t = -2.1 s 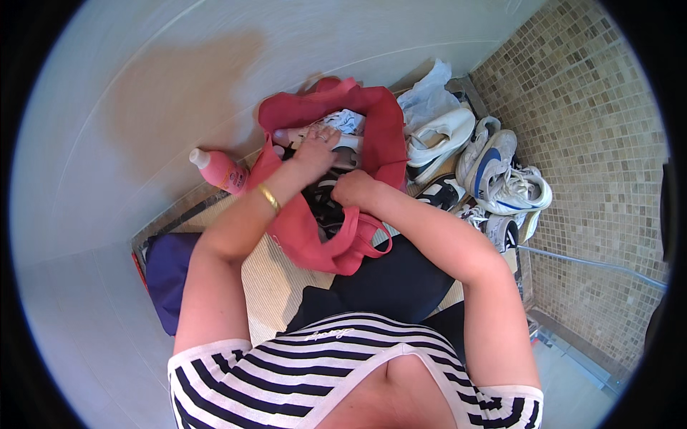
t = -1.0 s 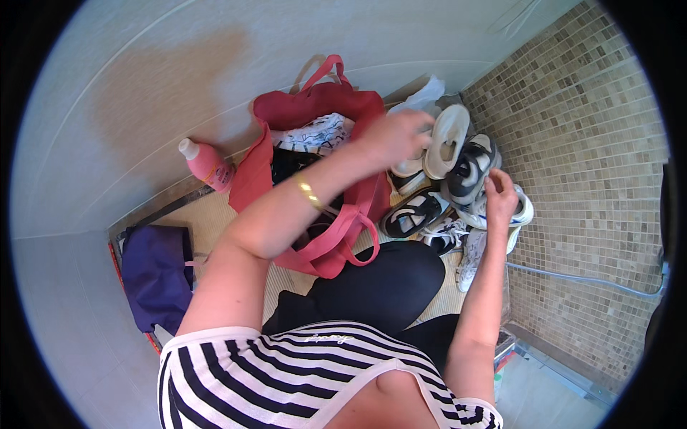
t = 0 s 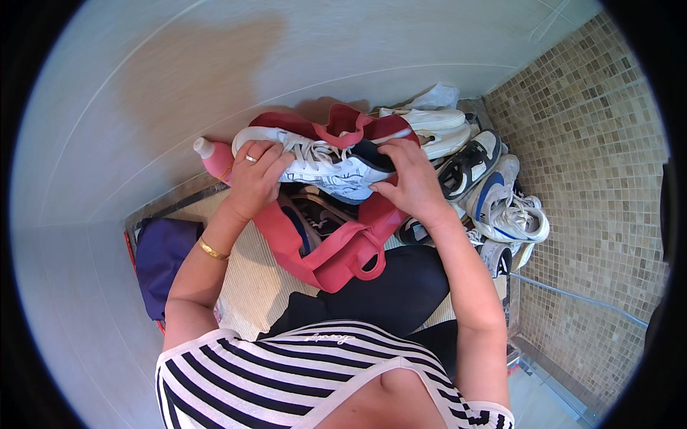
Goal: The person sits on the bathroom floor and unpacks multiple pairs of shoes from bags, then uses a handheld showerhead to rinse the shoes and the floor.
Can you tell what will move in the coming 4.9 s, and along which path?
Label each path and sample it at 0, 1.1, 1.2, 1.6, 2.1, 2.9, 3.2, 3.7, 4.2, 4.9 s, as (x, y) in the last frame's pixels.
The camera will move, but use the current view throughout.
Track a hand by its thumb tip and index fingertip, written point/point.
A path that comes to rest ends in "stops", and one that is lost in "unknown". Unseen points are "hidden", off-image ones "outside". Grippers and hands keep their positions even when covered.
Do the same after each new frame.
red tote bag: (333, 214) (344, 185) (331, 183) (332, 202) (336, 207) (337, 197) (355, 193) (376, 213) (366, 195) (366, 195)
white patterned high-top sneaker: (317, 163) (458, 96) stops
teal and white sneaker: hidden (322, 166) (314, 164) (311, 168) (456, 143) (516, 133) stops
teal and white sneaker: hidden hidden hidden hidden hidden hidden (342, 181) (381, 190) (463, 249) (472, 241)
left hand: (279, 170)/(290, 154) (337, 184)/(331, 176) (332, 177)/(329, 173) (331, 168)/(318, 164) (443, 159)/(454, 142) (343, 190)/(343, 184) (323, 170)/(329, 162) (349, 164)/(360, 143) (455, 217)/(476, 217) (478, 224)/(494, 221)
right hand: (380, 185)/(383, 150) (398, 224)/(381, 208) (398, 228)/(381, 216) (388, 230)/(373, 215) (396, 226)/(394, 221) (394, 219)/(393, 218) (403, 226)/(402, 224) (430, 228)/(431, 223) (471, 258)/(470, 218) (478, 253)/(475, 235)

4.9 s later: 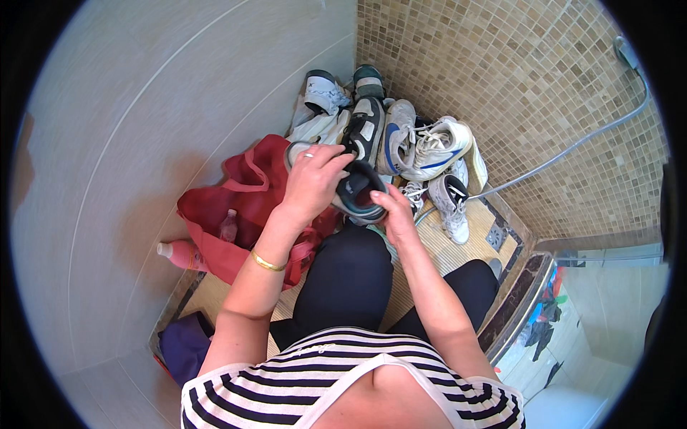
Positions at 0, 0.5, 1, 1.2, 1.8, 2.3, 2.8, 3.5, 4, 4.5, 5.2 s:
teal and white sneaker: (349, 188) (375, 131) stops
dark grey Nike sneaker: hidden (269, 240) (257, 223) (252, 215) (236, 189) (332, 121) (333, 129) stops
white sneaker with blue swoosh: hidden hidden hidden hidden hidden hidden hidden hidden (230, 209) (342, 100) (338, 94)
left hand: (338, 172)/(346, 159) (259, 214)/(259, 211) (288, 237)/(285, 233) (285, 229)/(281, 231) (219, 196)/(214, 182) (278, 169)/(281, 160) (284, 251)/(284, 254) (258, 240)/(258, 236) (212, 206)/(203, 190) (314, 142)/(310, 128) (282, 241)/(284, 238)
right hand: (374, 194)/(371, 183) (395, 149)/(396, 152) (333, 201)/(328, 198) (332, 205)/(328, 203) (347, 215)/(342, 213) (348, 221)/(344, 218) (355, 231)/(347, 230) (358, 239)/(352, 234) (367, 239)/(362, 235) (369, 244)/(363, 242) (372, 248)/(367, 246)

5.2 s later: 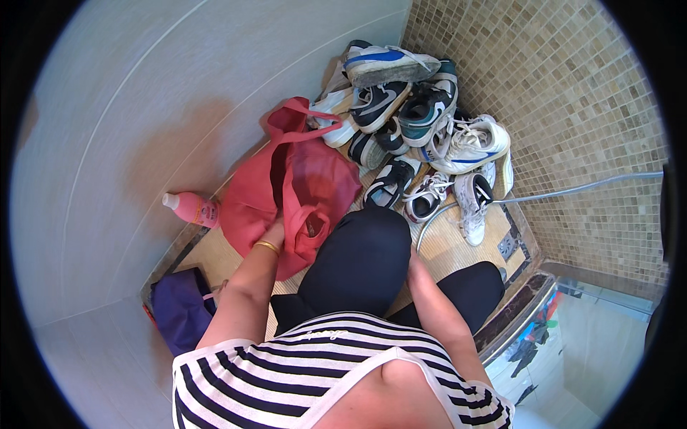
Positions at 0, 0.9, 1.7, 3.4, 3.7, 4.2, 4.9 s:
red tote bag: (290, 193) (290, 193) (290, 193) (288, 200) (279, 187) (276, 188) (306, 166)
small clear bottle with white cap: hidden hidden (280, 191) (252, 143) stops
left hand: (298, 209)/(301, 206) (267, 205)/(260, 196) (289, 203)/(273, 174) (275, 177)/(280, 168) (264, 176)/(271, 160) (243, 173)/(248, 144) (179, 175)/(179, 158)
right hand: (391, 234)/(386, 230) (396, 235)/(389, 232) (394, 232)/(386, 231) (321, 192)/(329, 188) (310, 186)/(313, 167) (299, 169)/(299, 147) (453, 162)/(447, 154)

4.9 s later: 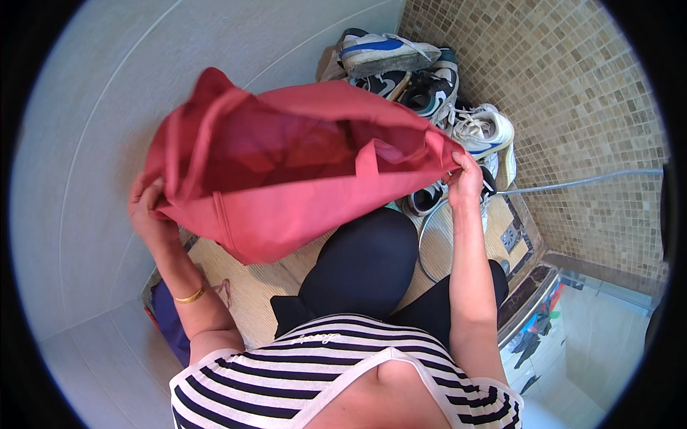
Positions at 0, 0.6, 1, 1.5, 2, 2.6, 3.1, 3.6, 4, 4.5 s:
red tote bag: (295, 166) (336, 177) (314, 177) (267, 241) (167, 303) (207, 298) (224, 282) (263, 291) (412, 271) (508, 289)
purple bag: (169, 316) (169, 316) (169, 316) (169, 316) (169, 316) (169, 316) (169, 316) (206, 231) (399, 153) (531, 121)
left hand: (163, 178)/(163, 160) (310, 243)/(315, 187) (355, 201)/(330, 164) (243, 258)/(239, 253) (156, 315)/(151, 308) (188, 313)/(181, 314) (203, 289)/(196, 286) (237, 302)/(235, 290) (323, 242)/(355, 226) (514, 226)/(534, 222)
right hand: (456, 153)/(450, 145) (450, 160)/(437, 157) (348, 175)/(335, 176) (385, 190)/(377, 191) (400, 200)/(394, 200) (391, 198)/(387, 200) (393, 197)/(392, 200) (404, 202)/(401, 205) (443, 195)/(441, 177) (558, 211)/(559, 191)

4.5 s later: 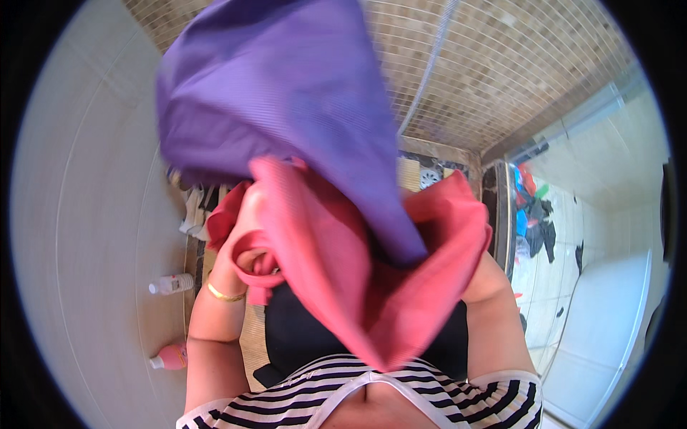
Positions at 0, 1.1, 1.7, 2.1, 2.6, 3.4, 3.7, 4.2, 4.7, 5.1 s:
red tote bag: (354, 273) (422, 147) (389, 233) (547, 346) hidden hidden hidden hidden hidden hidden
purple bag: (284, 102) (332, 61) outside hidden hidden hidden hidden hidden hidden hidden
left hand: (294, 223)/(311, 199) (383, 103)/(381, 93) (383, 203)/(387, 167) (218, 394)/(284, 290) unknown
right hand: (357, 149)/(348, 129) (443, 131)/(438, 108) (437, 221)/(429, 189) (629, 151)/(592, 88) unknown

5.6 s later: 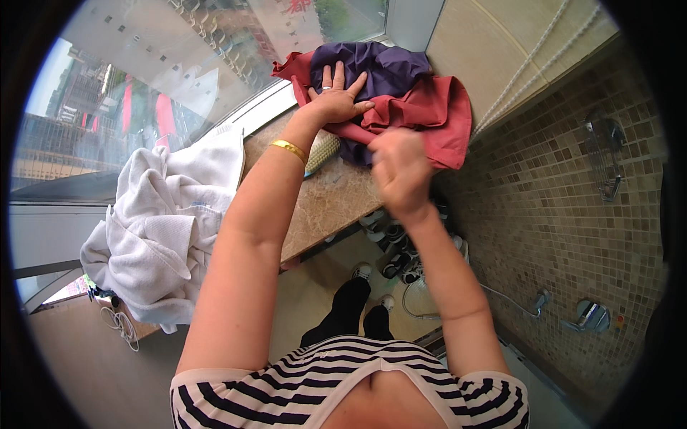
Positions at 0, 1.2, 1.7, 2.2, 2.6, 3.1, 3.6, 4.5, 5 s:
red tote bag: (413, 116) (421, 128) (399, 115) stops
purple bag: (370, 70) (408, 47) stops
blue scrub brush: (320, 156) (372, 284) (453, 276) hidden hidden hidden hidden hidden hidden
left hand: (374, 104)/(364, 75) (363, 127)/(368, 102) (443, 274)/(454, 266) (462, 346)/(470, 347) (459, 375)/(466, 375) (456, 383)/(462, 381) (453, 380)/(459, 377) (441, 370)/(447, 367) (436, 367)/(442, 363)
right hand: (373, 160)/(373, 147) (376, 311)/(379, 294) (438, 289)/(453, 284) (492, 337)/(493, 332) (568, 331)/(570, 328) (572, 321)/(575, 315) (571, 325)/(573, 321) (572, 326)/(571, 324) (572, 327)/(570, 327)

